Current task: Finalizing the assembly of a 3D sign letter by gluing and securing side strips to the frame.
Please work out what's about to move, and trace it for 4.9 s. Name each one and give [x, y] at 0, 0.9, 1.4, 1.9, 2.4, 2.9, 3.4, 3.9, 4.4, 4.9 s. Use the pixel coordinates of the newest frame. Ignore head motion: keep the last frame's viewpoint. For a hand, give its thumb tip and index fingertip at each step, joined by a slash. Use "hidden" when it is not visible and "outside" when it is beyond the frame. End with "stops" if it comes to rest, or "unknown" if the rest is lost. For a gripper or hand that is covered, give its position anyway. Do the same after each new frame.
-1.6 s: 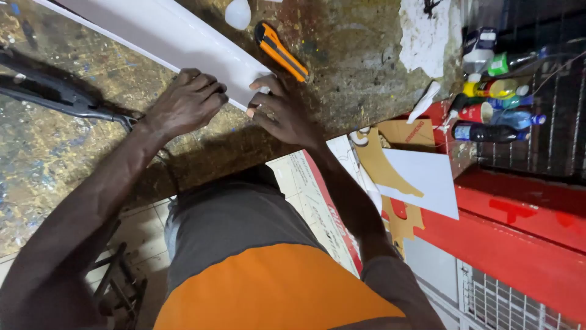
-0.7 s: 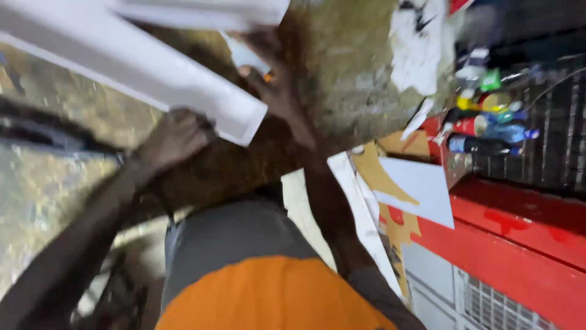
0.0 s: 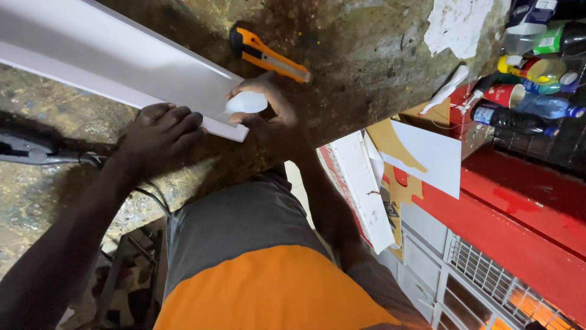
white 3D sign letter frame: [101, 57] [120, 58] [115, 58] [113, 58] [108, 62] [118, 64] [140, 59] [129, 58] [140, 58] [213, 84]
small white glue bottle: [246, 103] [242, 104] [240, 104] [230, 102] [220, 105] [305, 61] [323, 25] [325, 15] stops
orange utility knife: [269, 57] [269, 57] [269, 57] [269, 57] [269, 57] [269, 57] [269, 57] [301, 75] [372, 54] [383, 53]
left hand: [201, 146]/[203, 136] [202, 138]/[207, 130] [201, 139]/[208, 129] [198, 140]/[207, 130] [208, 144]/[200, 131] [196, 135]/[208, 130] [223, 116]/[227, 120] [242, 126]/[235, 121] [275, 123]/[269, 114] [287, 107]/[280, 100]
right hand: [226, 116]/[234, 89] [224, 112]/[230, 88] [223, 116]/[227, 86] [216, 107]/[205, 83] [205, 119]/[207, 96] [288, 74]/[313, 60] [320, 33]/[341, 13] [326, 96]/[317, 84] [392, 76]/[400, 62] [344, 129]/[343, 125]

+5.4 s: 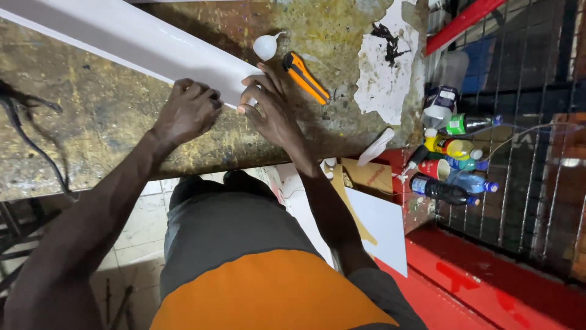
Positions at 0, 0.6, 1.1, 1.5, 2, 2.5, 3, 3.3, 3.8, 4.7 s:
white 3D sign letter frame: [124, 35] [98, 19] outside outside outside outside outside [98, 30] [88, 25] [91, 16]
small white glue bottle: [266, 47] [266, 47] [266, 47] [266, 47] [266, 47] [265, 45] [267, 34] [239, 79] [210, 71] [239, 68]
left hand: [222, 113]/[217, 106] [217, 113]/[216, 107] [222, 109]/[219, 105] [181, 94]/[181, 79] [180, 88]/[172, 82] [180, 85]/[171, 83] [177, 93]/[171, 85] [179, 127]/[177, 117] [175, 116]/[173, 105] [172, 98]/[171, 94]
right hand: [239, 106]/[243, 103] [239, 114]/[233, 97] [233, 103]/[230, 99] [232, 105]/[232, 101] [229, 100]/[227, 100] [264, 50]/[284, 28] [262, 42]/[263, 8] [222, 74]/[223, 49] [199, 57]/[195, 45] [235, 56]/[228, 51]

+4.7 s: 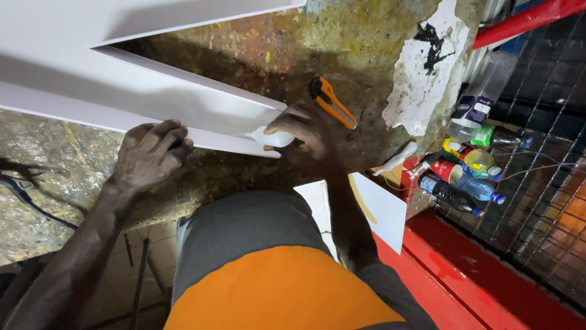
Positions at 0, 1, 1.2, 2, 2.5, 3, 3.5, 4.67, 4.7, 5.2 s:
white 3D sign letter frame: [82, 62] [78, 61] [79, 67] [90, 67] [88, 74] [92, 88] [89, 75] [92, 88] [91, 90] [125, 88]
small white glue bottle: [273, 137] [247, 135] [262, 132] [280, 72] [293, 61] stops
left hand: [191, 146]/[190, 141] [190, 150]/[189, 139] [187, 149]/[189, 140] [194, 142]/[190, 129] [192, 140]/[196, 137] [201, 146]/[195, 138] [194, 142]/[190, 139] [188, 138]/[193, 138] [189, 138]/[192, 138] [193, 142]/[198, 122]
right hand: [273, 139]/[263, 129] [241, 140]/[238, 130] [255, 141]/[265, 122] [262, 83]/[264, 60] [284, 79]/[300, 43] [243, 161]/[246, 152] [225, 156]/[230, 152] [226, 155]/[234, 153] [227, 156]/[234, 154] [261, 153]/[268, 145]

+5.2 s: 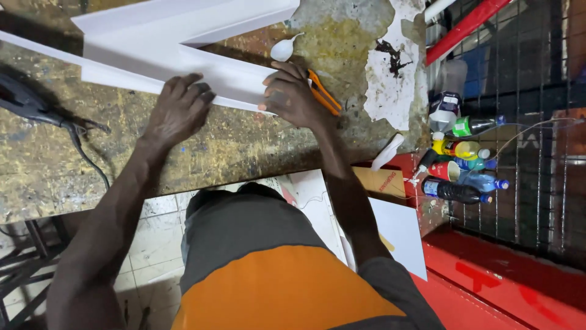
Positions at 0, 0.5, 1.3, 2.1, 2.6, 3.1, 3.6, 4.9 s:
white 3D sign letter frame: [167, 48] [168, 53] [170, 54] [176, 47] [188, 33] [180, 36] [182, 31] outside
left hand: [208, 112]/[213, 92] [215, 114]/[214, 106] [219, 110]/[221, 101] [224, 111]/[223, 105] [225, 106]/[221, 105] [224, 108]/[218, 102] [220, 101]/[210, 91] outside
right hand: [261, 105]/[266, 99] [263, 107]/[265, 94] [261, 112]/[265, 102] [268, 113]/[268, 96] [263, 110]/[268, 97] [263, 110]/[267, 95] [266, 103]/[263, 98] outside

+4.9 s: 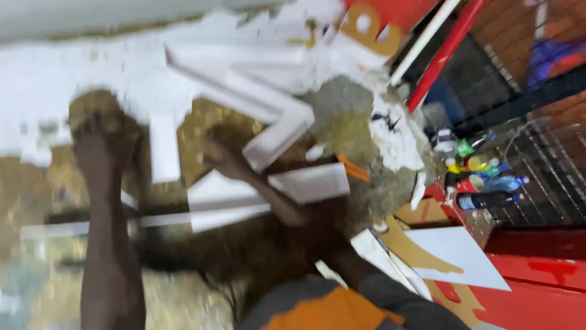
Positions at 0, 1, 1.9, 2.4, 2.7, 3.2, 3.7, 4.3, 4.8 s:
white 3D sign letter frame: [270, 133] [258, 160] [245, 176] [245, 188] [245, 189] [242, 189] [244, 189] [243, 192] [237, 194]
flat white rectangular offcut: [165, 148] [305, 153] [310, 222] [314, 220] stops
left hand: [135, 133]/[96, 110] [295, 175]/[295, 169] [279, 186]/[283, 185] [265, 220]/[261, 211] [265, 221]/[258, 213] [266, 222]/[258, 216] [272, 221]/[270, 216] [276, 217]/[273, 220] [275, 219]/[262, 219]
right hand: [199, 158]/[201, 134] [316, 180]/[312, 167] [324, 236]/[326, 232] [340, 209]/[338, 209] [341, 209]/[338, 209] [335, 209]/[334, 212] [329, 210]/[318, 205] [327, 206]/[316, 203] [323, 207]/[319, 207]

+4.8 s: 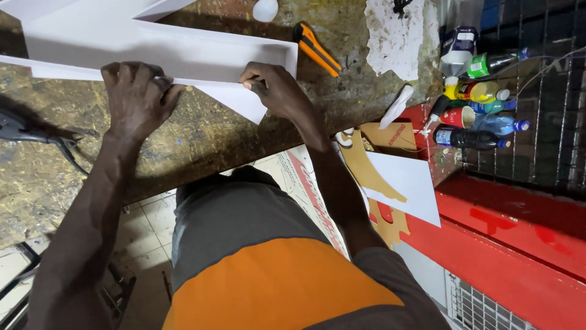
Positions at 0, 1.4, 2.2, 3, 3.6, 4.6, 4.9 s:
white 3D sign letter frame: [133, 37] [134, 18] [127, 20] [132, 36] [142, 38] [143, 46] [141, 40]
flat white rectangular offcut: [238, 99] [238, 99] [238, 99] [238, 99] [221, 112] [201, 121] [201, 121]
left hand: [183, 87]/[168, 83] [185, 90]/[173, 86] [184, 89]/[175, 85] [185, 90]/[173, 86] [193, 92]/[184, 87] [145, 96]/[143, 86] [146, 94]/[141, 81]
right hand: [246, 84]/[241, 84] [246, 85]/[244, 89] [244, 85]/[239, 88] [261, 108]/[258, 100] [224, 136]/[232, 120] [259, 99]/[261, 86] [260, 96]/[266, 88]

